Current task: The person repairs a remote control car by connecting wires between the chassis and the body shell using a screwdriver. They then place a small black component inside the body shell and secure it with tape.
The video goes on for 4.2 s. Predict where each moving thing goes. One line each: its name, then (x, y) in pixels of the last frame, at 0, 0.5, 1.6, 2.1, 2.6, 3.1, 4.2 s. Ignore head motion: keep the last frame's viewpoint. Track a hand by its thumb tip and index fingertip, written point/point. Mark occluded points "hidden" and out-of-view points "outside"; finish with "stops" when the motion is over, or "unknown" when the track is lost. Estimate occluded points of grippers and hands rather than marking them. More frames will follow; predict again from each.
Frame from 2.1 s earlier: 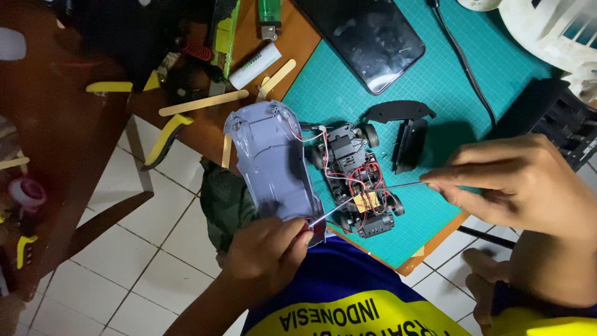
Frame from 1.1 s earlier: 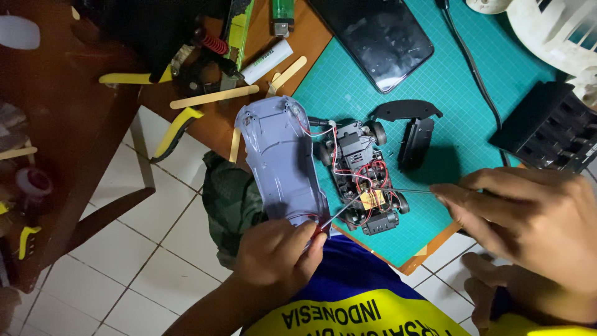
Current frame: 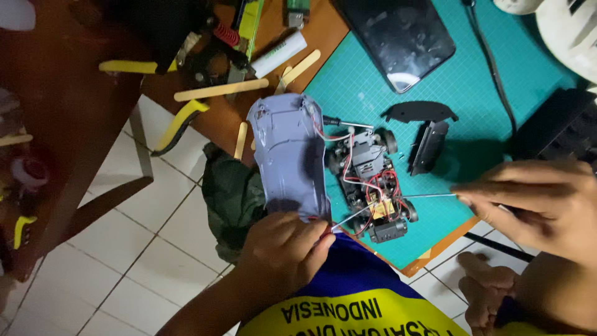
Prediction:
red-handled screwdriver: (338, 225) (319, 223) (302, 226) (317, 232) (290, 226) (288, 255) (371, 239)
blue-handled screwdriver: (457, 194) (481, 192) (484, 204) (476, 201) (478, 209) (453, 219) (454, 217)
left hand: (331, 241)/(323, 228) (311, 243)/(304, 228) (296, 241)/(286, 233) (314, 247)/(306, 238) (295, 231)/(286, 225) (303, 243)/(291, 236) (370, 255)/(358, 251)
right hand: (471, 199)/(461, 189) (481, 195)/(479, 179) (481, 207)/(481, 194) (477, 208)/(477, 193) (480, 216)/(479, 200) (461, 226)/(459, 215) (461, 236)/(465, 222)

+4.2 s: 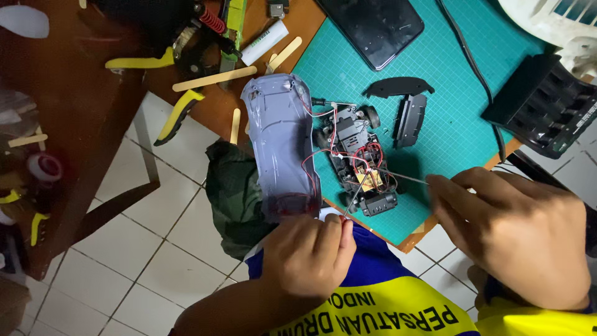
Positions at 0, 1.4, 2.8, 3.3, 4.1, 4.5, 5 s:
red-handled screwdriver: (349, 211) (364, 209) (358, 211) (359, 208) (352, 208) (348, 203) (331, 202)
blue-handled screwdriver: (429, 183) (417, 183) (414, 192) (407, 193) (411, 193) (415, 186) (421, 179)
left hand: (350, 226)/(337, 223) (361, 234)/(354, 222) (353, 244)/(351, 224) (352, 234)/(349, 223) (355, 239)/(347, 234) (351, 226)/(338, 231) (328, 219)/(319, 211)
right hand: (438, 201)/(440, 187) (442, 210)/(427, 180) (447, 225)/(427, 191) (446, 227)/(424, 188) (442, 221)/(423, 188) (435, 215)/(426, 189) (430, 194)/(425, 177)

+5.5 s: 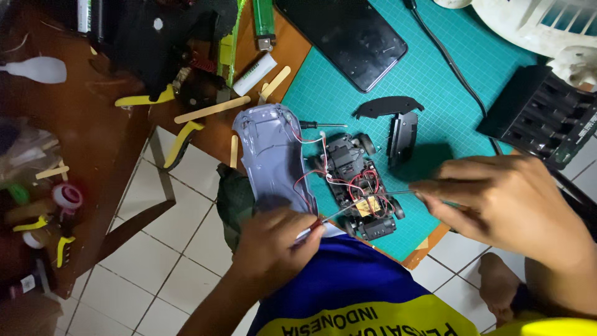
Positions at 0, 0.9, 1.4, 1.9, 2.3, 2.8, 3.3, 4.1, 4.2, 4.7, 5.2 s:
red-handled screwdriver: (324, 220) (349, 224) (354, 221) (343, 215) (339, 217) (342, 217) (354, 212) stops
blue-handled screwdriver: (420, 192) (420, 206) (415, 206) (416, 203) (411, 204) (432, 202) (425, 200) (412, 205) (409, 207) (410, 208) (419, 203)
left hand: (320, 232)/(315, 220) (353, 249)/(340, 251) (359, 251)/(344, 254) (347, 232)/(326, 239) (337, 234)/(331, 222) (343, 233)/(334, 227) (360, 241)/(343, 247) (361, 240)/(342, 247) (361, 240)/(341, 245) stops
right hand: (427, 206)/(419, 188) (453, 239)/(428, 205) (444, 232)/(425, 204) (437, 229)/(423, 199) (428, 222)/(426, 207) (457, 237)/(442, 203) (468, 256)/(434, 193) (446, 228)/(433, 197) (434, 237)/(435, 202) (437, 234)/(437, 205) (450, 232)/(435, 202)

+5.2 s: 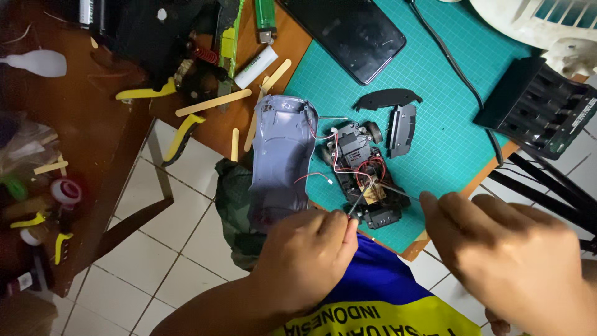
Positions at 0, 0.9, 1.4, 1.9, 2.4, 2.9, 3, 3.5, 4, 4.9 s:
red-handled screwdriver: (353, 210) (356, 211) (355, 210) (355, 210) (352, 211) (352, 204) (349, 207) (341, 209) (335, 211) (326, 213)
blue-handled screwdriver: (418, 199) (418, 200) (419, 201) (419, 202) (424, 196) (424, 194) (426, 194) (433, 189) (436, 186) (438, 185)
left hand: (357, 232)/(338, 237) (362, 238)/(342, 243) (361, 235)/(340, 242) (362, 234)/(342, 240) (359, 232)/(337, 238) (358, 224)/(337, 233) (354, 223)/(334, 231) (341, 224)/(329, 225) (333, 225)/(324, 221) (325, 221)/(318, 214)
right hand: (448, 227)/(433, 198) (450, 222)/(436, 196) (447, 225)/(435, 200) (440, 223)/(437, 201) (456, 234)/(433, 196) (465, 248)/(427, 190) (473, 250)/(428, 188) (455, 217)/(439, 189) (446, 201)/(439, 187) (447, 196)/(441, 184)

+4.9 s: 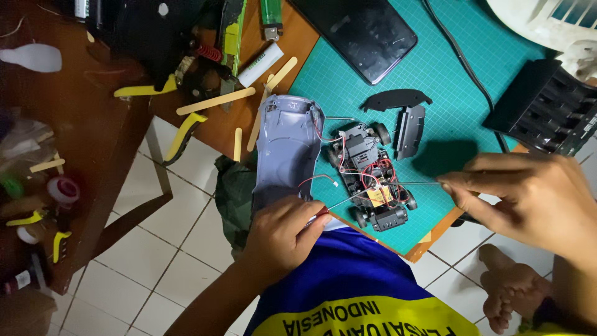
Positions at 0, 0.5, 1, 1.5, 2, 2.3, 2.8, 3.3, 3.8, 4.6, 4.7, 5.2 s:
red-handled screwdriver: (328, 210) (330, 210) (339, 212) (353, 210) (354, 208) (353, 208) (341, 207) (326, 204) (323, 203) (324, 200) (324, 200) (330, 209)
blue-handled screwdriver: (443, 183) (442, 185) (445, 188) (441, 191) (429, 198) (428, 195) (440, 188) stops
left hand: (327, 218)/(320, 211) (327, 221)/(320, 211) (332, 229)/(327, 222) (357, 234)/(339, 237) (360, 229)/(340, 233) (359, 230)/(341, 234) (340, 224)/(329, 220) (327, 213)/(321, 206) (321, 210)/(317, 202) (317, 207)/(316, 199) (317, 206)/(316, 198) (328, 221)/(319, 213)
right hand: (452, 195)/(446, 182) (453, 196)/(441, 181) (454, 198)/(449, 185) (454, 214)/(448, 190) (458, 229)/(445, 199) (460, 237)/(440, 196) (448, 203)/(444, 187) (448, 198)/(442, 187) (446, 197)/(444, 189) (450, 194)/(444, 184) (454, 194)/(445, 184) (447, 195)/(444, 190)

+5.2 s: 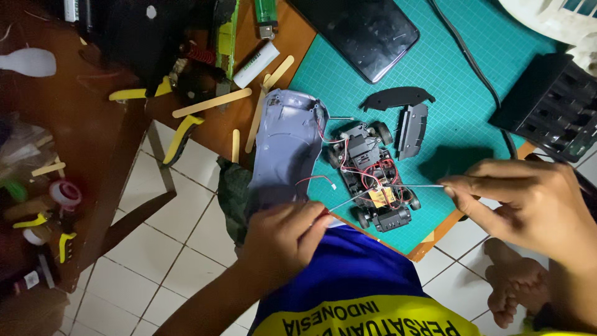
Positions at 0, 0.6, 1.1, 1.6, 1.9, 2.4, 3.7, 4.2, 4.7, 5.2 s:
red-handled screwdriver: (332, 209) (340, 205) (344, 202) (343, 201) (341, 200) (333, 209) (235, 93) (231, 80) stops
blue-handled screwdriver: (446, 186) (446, 185) (446, 183) (444, 181) (443, 179) (484, 167) (519, 210) (529, 218) (518, 234) (518, 234)
grey-purple car body shell: (287, 159) (287, 159) (287, 159) (287, 159) (287, 159) (287, 159) (287, 159) (287, 159) (306, 127) (263, 254)
left hand: (329, 221)/(321, 213) (336, 219)/(325, 220) (341, 210)/(325, 219) (340, 209)/(323, 218) (337, 208)/(323, 218) (333, 217)/(324, 214) (242, 106)/(233, 88) (235, 124)/(228, 110) (257, 115)/(254, 101) (218, 233)/(217, 216)
right hand: (453, 193)/(450, 188) (456, 192)/(446, 184) (456, 194)/(447, 183) (461, 192)/(451, 179) (453, 187)/(441, 172) (485, 171)/(478, 154) (500, 180)/(530, 168) (535, 187)/(549, 191) (474, 202)/(510, 194) (382, 240)/(393, 222)

